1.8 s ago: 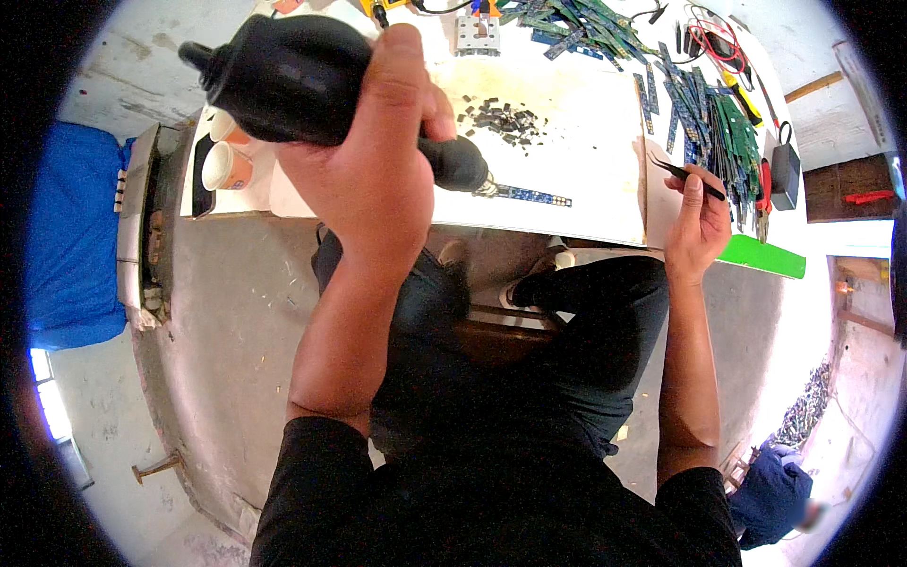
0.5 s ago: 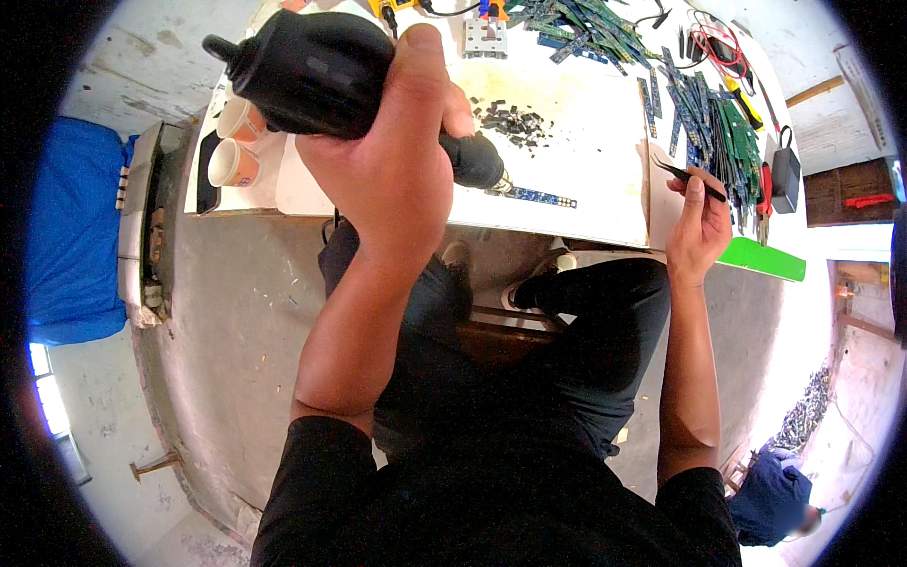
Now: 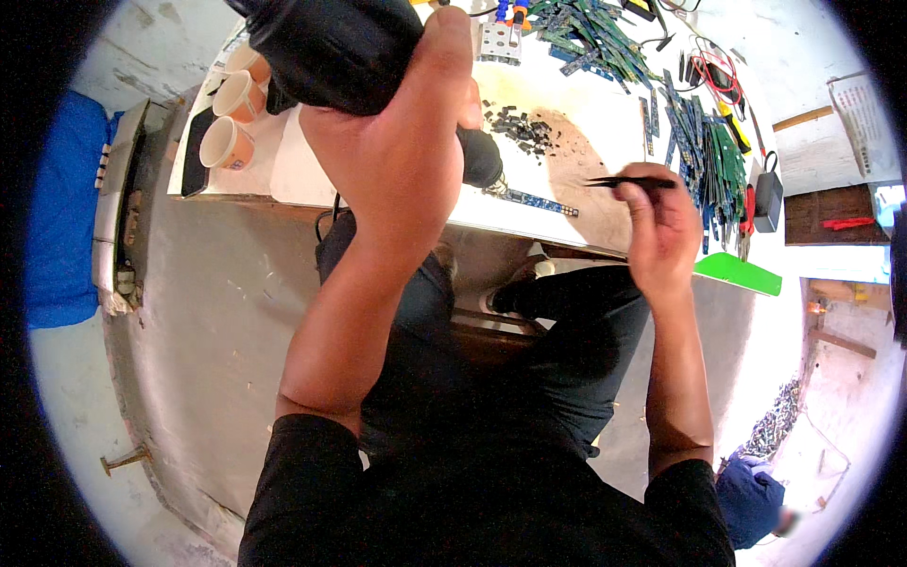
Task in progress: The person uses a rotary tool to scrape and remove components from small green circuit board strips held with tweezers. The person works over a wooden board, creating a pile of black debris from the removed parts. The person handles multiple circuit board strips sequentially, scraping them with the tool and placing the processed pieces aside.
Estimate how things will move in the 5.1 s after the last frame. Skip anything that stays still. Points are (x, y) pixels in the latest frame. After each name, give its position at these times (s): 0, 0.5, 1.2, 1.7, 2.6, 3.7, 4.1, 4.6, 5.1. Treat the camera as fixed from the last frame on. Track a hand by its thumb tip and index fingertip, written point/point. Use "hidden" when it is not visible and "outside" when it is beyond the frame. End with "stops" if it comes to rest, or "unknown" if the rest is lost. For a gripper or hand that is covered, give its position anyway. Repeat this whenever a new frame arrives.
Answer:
black hot air gun: (385, 82) (384, 83) (378, 82) (388, 78) (386, 77) (366, 77) (361, 79) (365, 80) (370, 79)
black tweezers: (629, 181) (549, 176) (541, 180) (540, 182) (541, 182) (553, 170) (563, 170) (541, 195) (541, 195)
left hand: (440, 23)/(430, 46) (441, 26)/(434, 42) (437, 24)/(421, 53) (452, 26)/(443, 61) (445, 26)/(435, 58) (418, 21)/(404, 46) (411, 21)/(387, 15) (431, 18)/(401, 10) (441, 27)/(411, 31)
right hand: (627, 185)/(627, 176) (546, 186)/(552, 176) (541, 190)/(543, 179) (544, 192)/(541, 182) (543, 192)/(541, 181) (553, 176)/(553, 164) (558, 178)/(561, 168) (541, 201)/(544, 192) (538, 203)/(540, 195)

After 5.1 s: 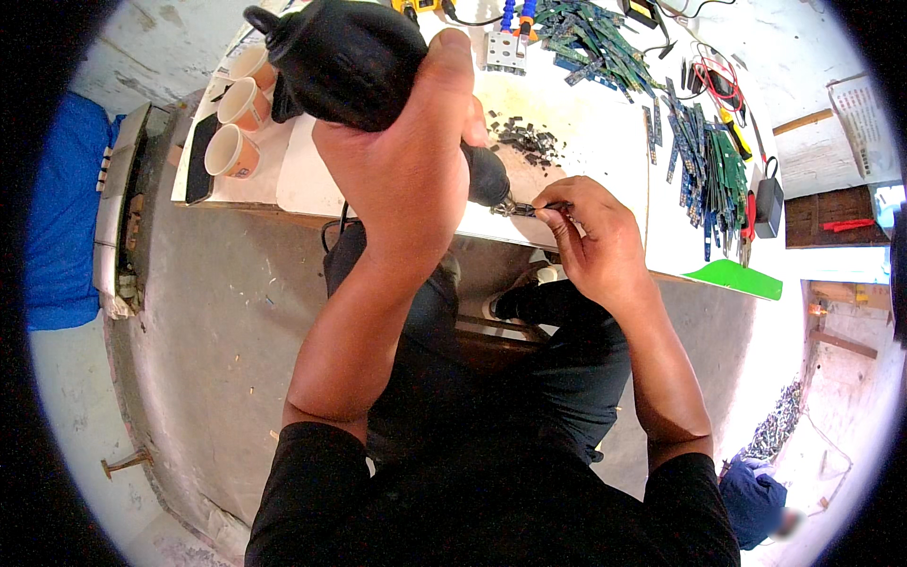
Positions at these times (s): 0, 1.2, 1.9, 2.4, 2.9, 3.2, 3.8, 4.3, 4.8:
black hot air gun: (388, 94) (387, 94) (388, 94) (382, 96) (391, 96) (392, 95) (399, 98) (407, 95) (420, 94)
black tweezers: (550, 207) (555, 204) (551, 208) (579, 177) (577, 184) (581, 187) (580, 211) (577, 209) (575, 202)
left hand: (459, 43)/(429, 46) (452, 36)/(424, 50) (456, 36)/(431, 50) (442, 33)/(427, 66) (460, 51)/(435, 59) (462, 52)/(433, 53) (466, 54)/(442, 52) (474, 51)/(431, 25) (483, 53)/(459, 76)
right hand: (547, 215)/(548, 207) (552, 211)/(555, 202) (550, 215)/(550, 207) (577, 184)/(579, 175) (574, 192)/(578, 184) (578, 193)/(582, 182) (576, 213)/(577, 204) (574, 214)/(575, 206) (572, 207)/(572, 200)

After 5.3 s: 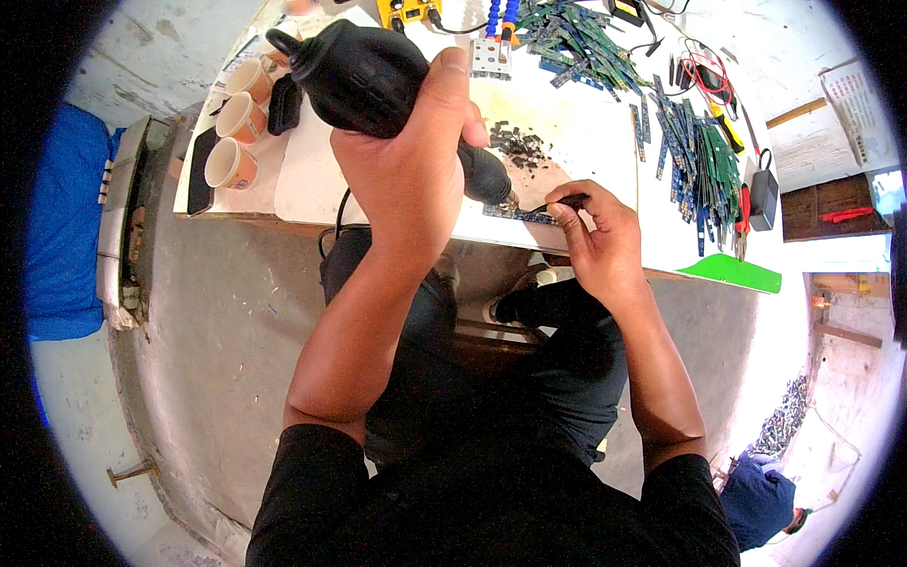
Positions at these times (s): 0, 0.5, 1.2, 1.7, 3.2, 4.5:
black hot air gun: (400, 105) (400, 105) (399, 105) (398, 105) (375, 107) (370, 108)
left hand: (460, 63)/(441, 78) (460, 65)/(442, 79) (460, 63)/(436, 73) (456, 64)/(439, 80) (426, 58)/(428, 96) (426, 61)/(406, 74)

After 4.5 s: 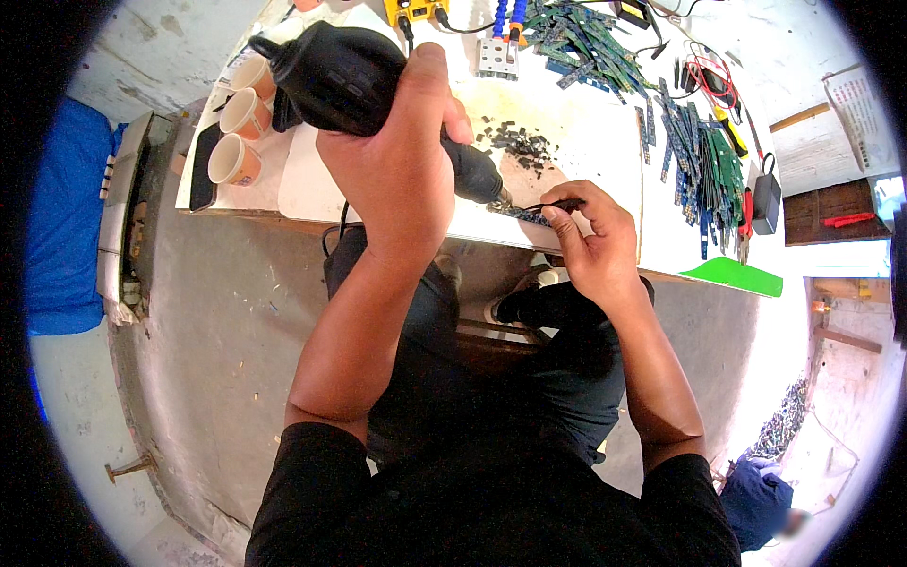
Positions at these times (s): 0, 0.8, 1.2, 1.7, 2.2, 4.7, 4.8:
black hot air gun: (380, 105) (382, 105) (374, 108) (416, 120) (432, 123) (422, 122) (422, 122)
black tweezers: (554, 204) (556, 203) (561, 189) (591, 214) (590, 221) (586, 213) (586, 212)
left hand: (437, 59)/(416, 72) (440, 60)/(412, 74) (428, 56)/(426, 90) (467, 68)/(472, 112) (485, 79)/(483, 111) (472, 78)/(469, 106) (472, 77)/(468, 106)
right hand: (552, 211)/(551, 203) (556, 209)/(555, 204) (565, 190)/(565, 183) (591, 217)/(590, 210) (589, 226)/(590, 217) (587, 216)/(585, 211) (587, 216)/(585, 211)

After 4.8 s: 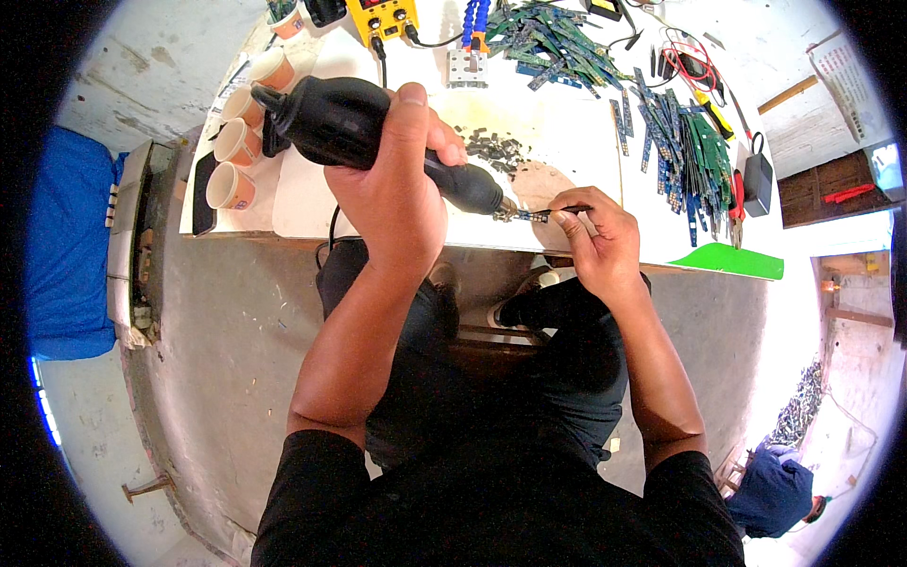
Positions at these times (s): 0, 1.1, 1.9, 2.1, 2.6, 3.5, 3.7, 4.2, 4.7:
black hot air gun: (377, 142) (373, 141) (372, 141) (372, 141) (380, 142) (414, 143) (416, 142) (423, 147) (426, 148)
black tweezers: (561, 210) (558, 212) (558, 211) (558, 211) (581, 203) (584, 224) stops
left hand: (417, 95)/(417, 121) (411, 92)/(412, 122) (415, 94)/(414, 119) (412, 94)/(412, 124) (409, 93)/(410, 123) (444, 93)/(446, 123) stops
right hand: (563, 214)/(560, 208) (562, 215)/(559, 211) (561, 215)/(558, 210) (559, 213)/(559, 207) (585, 206)/(584, 198) (586, 226)/(583, 221) stops

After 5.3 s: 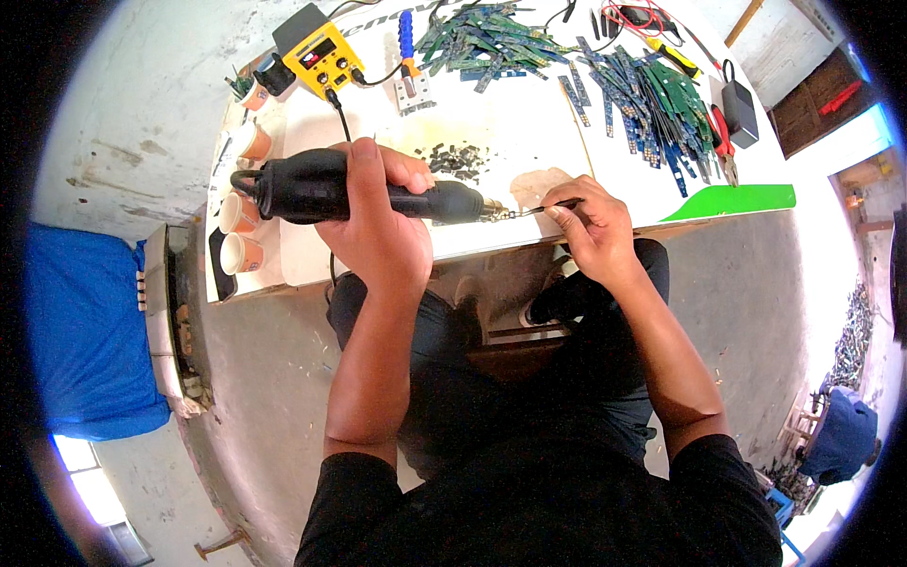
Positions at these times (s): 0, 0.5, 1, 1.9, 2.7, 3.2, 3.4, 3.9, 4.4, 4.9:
black tweezers: (553, 207) (552, 207) (553, 206) (553, 206) (572, 216) (548, 202) stops
left hand: (364, 141)/(373, 162) (370, 147)/(381, 169) (373, 149)/(385, 163) stops
right hand: (558, 210)/(552, 204) (558, 211)/(553, 204) (557, 211)/(553, 205) (557, 213)/(555, 203) (585, 222)/(582, 211) (556, 204)/(557, 196) (555, 204)/(556, 196) stops

